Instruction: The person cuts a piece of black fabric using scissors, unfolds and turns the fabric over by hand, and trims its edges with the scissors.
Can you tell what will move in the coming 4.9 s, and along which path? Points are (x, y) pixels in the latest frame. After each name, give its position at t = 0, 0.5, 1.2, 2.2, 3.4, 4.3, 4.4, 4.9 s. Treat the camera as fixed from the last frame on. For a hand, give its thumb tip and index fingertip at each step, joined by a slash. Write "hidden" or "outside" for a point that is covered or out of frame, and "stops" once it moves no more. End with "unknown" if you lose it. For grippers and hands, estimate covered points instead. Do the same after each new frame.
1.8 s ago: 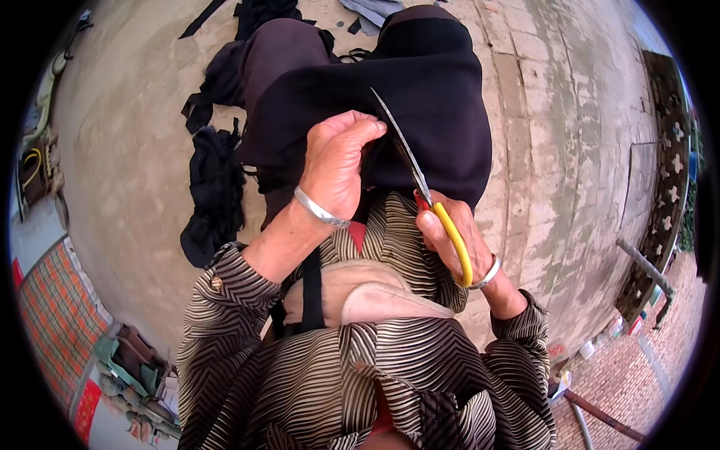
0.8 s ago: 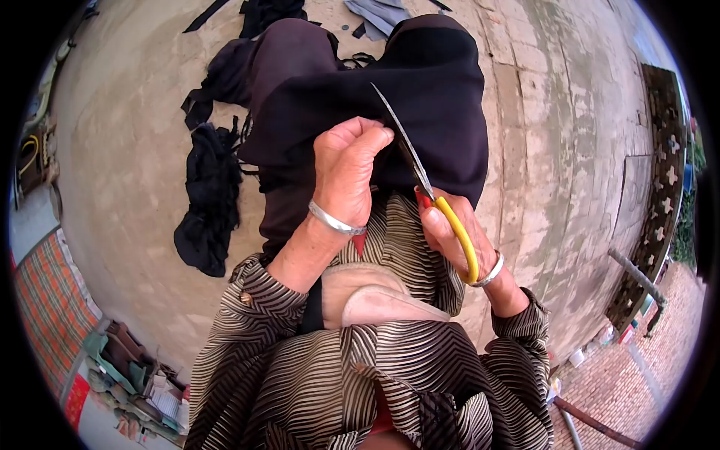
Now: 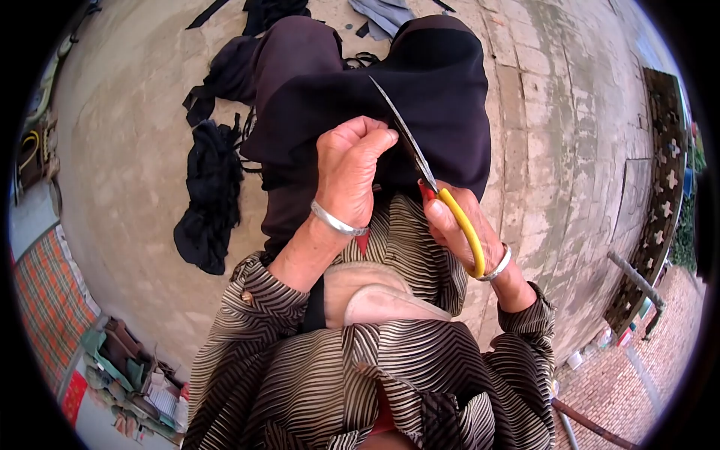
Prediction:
scissors with yellow and red handles: (431, 181) (435, 177) (436, 181) (487, 212) (451, 205) (442, 195) (439, 192) (437, 184)
large piece of black fabric: (377, 116) (375, 114) (378, 111) (394, 114) stops
left hand: (391, 131)/(394, 136) (358, 123)/(377, 113) (337, 102)/(349, 101) (380, 105)/(388, 110) (377, 109)/(387, 116) (384, 103)/(387, 103) (385, 104)/(387, 106) (379, 97)/(385, 106)
right hand: (415, 203)/(441, 219) (432, 195)/(440, 222) (431, 231)/(435, 221) (492, 255)/(480, 253) (447, 231)/(454, 244) (435, 219)/(444, 232) (434, 216)/(443, 229) (433, 206)/(441, 227)

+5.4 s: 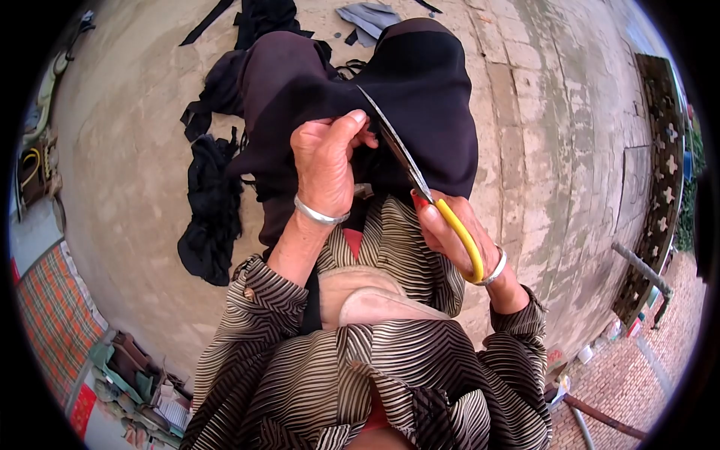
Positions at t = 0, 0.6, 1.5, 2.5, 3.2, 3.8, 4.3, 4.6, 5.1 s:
scissors with yellow and red handles: (422, 188) (421, 190) (476, 92) (509, 167) (468, 196) (451, 212) (447, 215) (445, 215) (433, 193)
large piece of black fabric: (376, 120) (371, 120) (381, 107) (377, 134) (360, 135) (361, 125) stops
left hand: (358, 112)/(369, 120) (334, 110)/(351, 117) (295, 100)/(316, 86) (323, 85)/(341, 96) (360, 127)/(356, 132) (368, 127)/(368, 137) stops
right hand: (416, 207)/(435, 226) (413, 213)/(439, 226) (460, 110)/(466, 90) (503, 185)/(513, 163) (455, 223)/(464, 221) (439, 238)/(461, 244) (437, 241)/(460, 250) (436, 240)/(458, 250) (427, 219)/(454, 235)

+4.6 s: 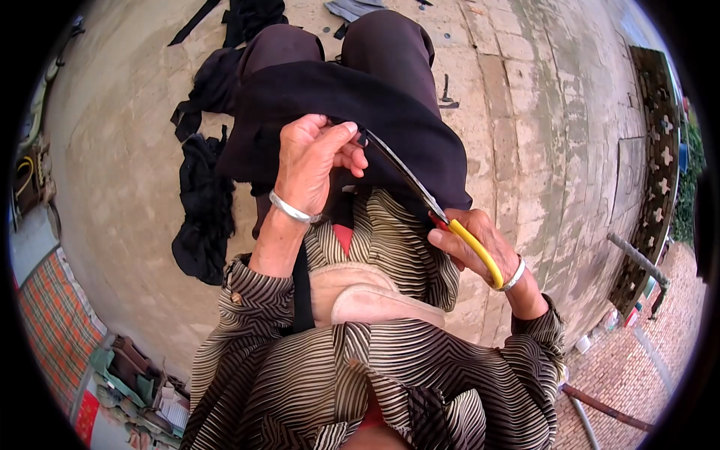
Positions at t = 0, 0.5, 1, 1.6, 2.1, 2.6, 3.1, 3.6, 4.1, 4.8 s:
scissors with yellow and red handles: (436, 210) (423, 188) (419, 173) (421, 171) (424, 168) (425, 165) (420, 158) (417, 159) (411, 155) (403, 155)
large piece of black fabric: (352, 118) (349, 119) (341, 117) (335, 118) (328, 120) (325, 121) (321, 119) hidden hidden (303, 126)
left hand: (355, 122)/(351, 132) (353, 125)/(352, 137) (350, 128)/(353, 141) (344, 129)/(350, 142) (340, 132)/(351, 145) stops
right hand: (427, 236)/(451, 245) (417, 215)/(446, 230) (420, 194)/(438, 214) (414, 193)/(448, 210) (419, 194)/(465, 196) (429, 212)/(462, 193) (417, 190)/(458, 184) (416, 201)/(456, 183) (403, 195)/(451, 179) (406, 208)/(442, 176)

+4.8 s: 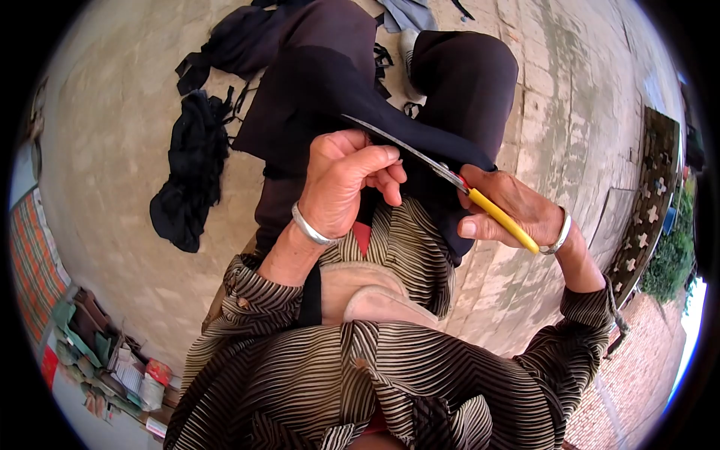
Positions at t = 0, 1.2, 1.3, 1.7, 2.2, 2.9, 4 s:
scissors with yellow and red handles: (452, 179) (451, 183) (449, 182) (435, 183) (431, 178) (432, 177) (425, 169)
large piece of black fabric: (360, 121) (361, 120) (366, 115) (374, 115) stops
left hand: (388, 149)/(397, 161) (365, 137)/(337, 79) (372, 137)/(337, 72) (384, 134)/(326, 51) (389, 129)/(328, 46) (392, 139)/(328, 47) (389, 137)/(340, 48)
right hand: (453, 236)/(477, 205) (442, 205)/(469, 223) (441, 207)/(468, 225) (422, 214)/(458, 216) (412, 223)/(449, 208) (423, 229)/(440, 205) (420, 223)/(439, 200)

